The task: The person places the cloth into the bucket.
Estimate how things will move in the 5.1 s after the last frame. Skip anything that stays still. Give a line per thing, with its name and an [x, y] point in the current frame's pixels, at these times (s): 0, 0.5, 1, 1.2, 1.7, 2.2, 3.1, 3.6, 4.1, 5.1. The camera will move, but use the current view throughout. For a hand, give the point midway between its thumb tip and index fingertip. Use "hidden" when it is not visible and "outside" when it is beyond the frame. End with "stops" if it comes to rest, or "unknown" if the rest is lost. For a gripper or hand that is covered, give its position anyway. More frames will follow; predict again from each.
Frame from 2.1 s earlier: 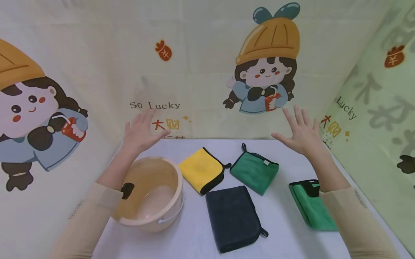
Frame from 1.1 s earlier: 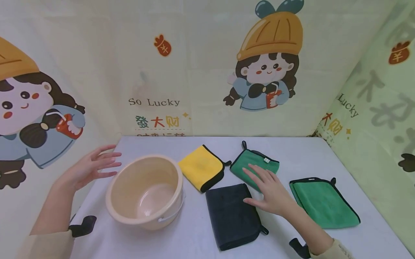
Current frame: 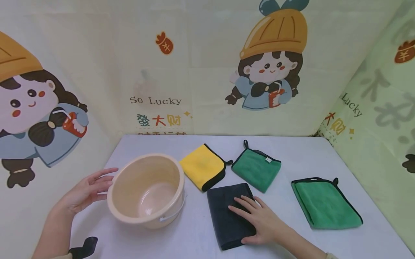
dark gray cloth: [231, 217] [231, 216] [228, 213] [228, 211] [227, 209] [227, 194] [188, 166] [161, 170] [142, 182] [137, 190]
right hand: [234, 226] [236, 229] [237, 222] [237, 220] [235, 217] [237, 199] [197, 171] [167, 175] [149, 183] [139, 197]

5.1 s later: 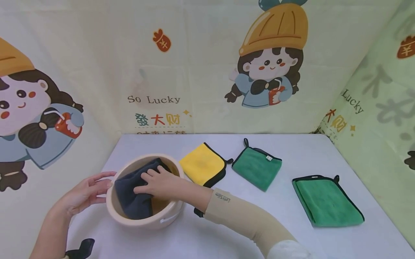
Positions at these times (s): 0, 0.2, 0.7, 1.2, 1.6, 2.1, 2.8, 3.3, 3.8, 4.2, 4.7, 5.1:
dark gray cloth: [136, 190] [137, 190] [139, 191] [141, 192] [142, 193] [142, 193] [148, 190] stops
right hand: [139, 197] [140, 197] [142, 199] [146, 202] [148, 204] [148, 203] [146, 185] [181, 146] [190, 165] [193, 174] stops

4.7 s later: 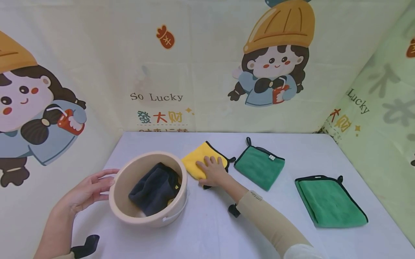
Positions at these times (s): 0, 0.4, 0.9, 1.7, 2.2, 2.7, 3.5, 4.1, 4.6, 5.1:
yellow cloth: [204, 160] [204, 159] [204, 157] [200, 152] [192, 141] [170, 150] [146, 173] [139, 186] stops
right hand: [196, 173] [196, 172] [198, 171] [198, 160] [192, 150] [173, 160] [148, 186] [142, 198] [141, 200] [142, 204]

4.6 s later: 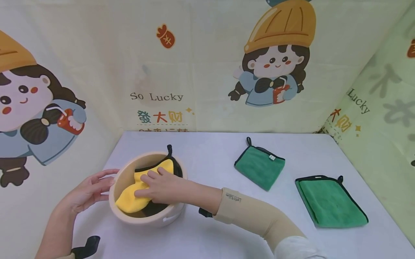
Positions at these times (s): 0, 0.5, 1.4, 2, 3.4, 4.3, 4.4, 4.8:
yellow cloth: [139, 187] [141, 188] [146, 191] [153, 189] stops
right hand: [141, 200] [142, 203] [146, 210] [146, 192] [250, 160] [253, 169] stops

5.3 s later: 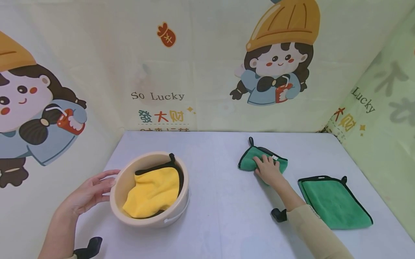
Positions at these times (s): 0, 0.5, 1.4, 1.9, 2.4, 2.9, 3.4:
green cloth with white tag: [260, 160] [258, 156] [233, 138] [200, 137] [169, 155] [148, 176] [144, 180]
right hand: [256, 165] [257, 156] [231, 138] [200, 138] [167, 159] [142, 186] [135, 193]

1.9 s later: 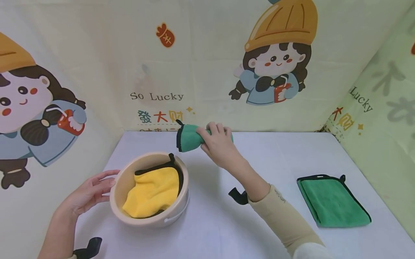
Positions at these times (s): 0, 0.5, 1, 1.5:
green cloth with white tag: [200, 137] [169, 155] [148, 176] [143, 180]
right hand: [199, 137] [167, 159] [142, 186] [135, 193]

